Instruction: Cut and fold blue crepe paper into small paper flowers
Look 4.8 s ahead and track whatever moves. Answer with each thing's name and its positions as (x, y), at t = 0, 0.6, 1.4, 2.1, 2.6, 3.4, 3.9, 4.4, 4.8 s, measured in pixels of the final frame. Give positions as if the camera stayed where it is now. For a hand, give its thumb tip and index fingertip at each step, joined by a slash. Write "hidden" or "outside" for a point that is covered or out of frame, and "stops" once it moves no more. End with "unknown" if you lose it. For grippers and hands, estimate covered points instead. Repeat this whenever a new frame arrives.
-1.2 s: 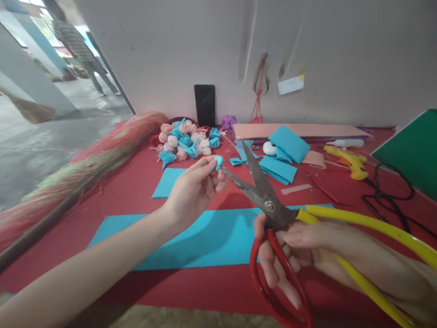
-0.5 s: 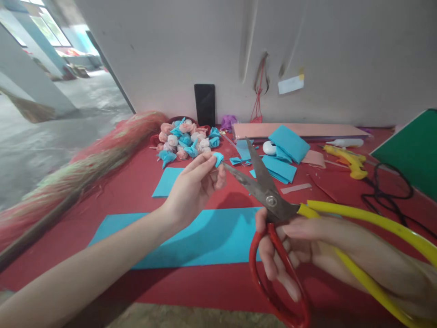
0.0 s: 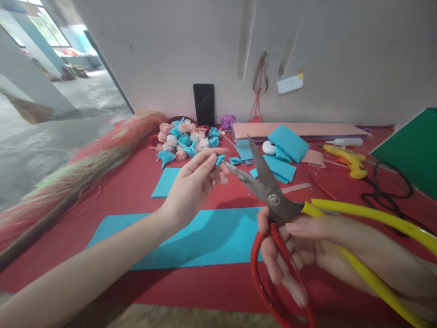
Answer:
scissors with red and yellow handles: (274, 200) (279, 202) (281, 201) (277, 204) (273, 206) (268, 210) (266, 211) (262, 210) (259, 209)
small folded blue crepe paper piece: (220, 159) (221, 159) (223, 159) (226, 163) (231, 167) (231, 166) (230, 168) (229, 171) (227, 172)
left hand: (215, 157)/(228, 151) (215, 155)/(234, 153) (217, 154)/(234, 153) (228, 163)/(233, 142) (237, 168)/(235, 178) (232, 171)/(235, 178) (232, 171)/(234, 184) (233, 174)/(235, 185) (231, 176)/(234, 183)
right hand: (279, 223)/(264, 255) (290, 225)/(268, 241) (298, 224)/(303, 277) (286, 224)/(267, 244) (271, 228)/(255, 242) (259, 226)/(256, 249) (257, 238)/(254, 242) unknown

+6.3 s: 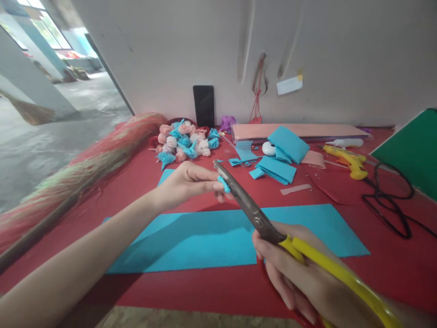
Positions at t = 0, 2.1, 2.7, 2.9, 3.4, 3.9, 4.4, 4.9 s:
scissors with red and yellow handles: (259, 221) (276, 202) stops
small folded blue crepe paper piece: (225, 185) (271, 213) (268, 213) (274, 221) (279, 228) (281, 241) (291, 259) (290, 253)
left hand: (226, 188)/(228, 198) (261, 219)/(269, 215) (265, 219)/(266, 207) (268, 229)/(282, 218) (272, 225)/(290, 223) (275, 249)/(291, 265) (280, 278)/(300, 299) unknown
right hand: (244, 238)/(248, 257) (291, 281)/(306, 317) (271, 220)/(277, 228) (281, 223)/(284, 231) (277, 228)/(281, 240) (292, 231)/(300, 265) (307, 241)/(315, 280) (299, 240)/(312, 278)

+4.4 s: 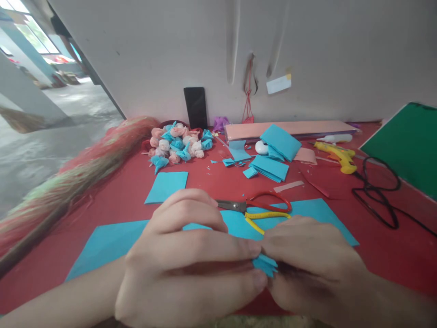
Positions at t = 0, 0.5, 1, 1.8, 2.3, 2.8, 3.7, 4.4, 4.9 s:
small folded blue crepe paper piece: (264, 264) (266, 257) (264, 255) (257, 243) (251, 246) (251, 244) (256, 235) (245, 228) (241, 224)
right hand: (282, 245)/(288, 284) (274, 244)/(286, 281) (269, 239)/(284, 277) (266, 233)/(266, 254) (257, 238)/(266, 255) (257, 237)/(266, 252) (254, 245)/(261, 248) (252, 234)/(266, 251) unknown

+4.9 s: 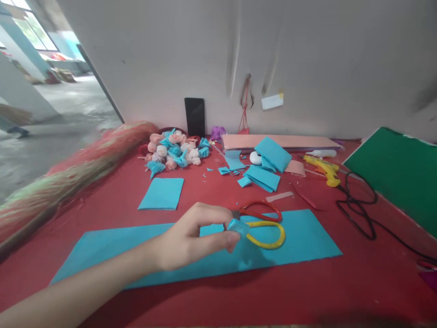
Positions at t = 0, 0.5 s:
small folded blue crepe paper piece: (238, 228) (228, 209)
left hand: (241, 238)/(231, 260) (232, 215)/(226, 232)

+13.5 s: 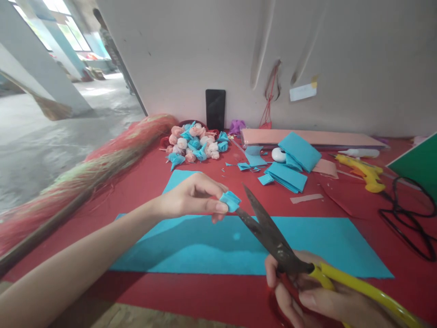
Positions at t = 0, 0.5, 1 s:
scissors with red and yellow handles: (283, 252) (280, 251) (265, 232)
right hand: (300, 305)/(272, 289) (295, 300)/(266, 286) (270, 258)/(253, 263)

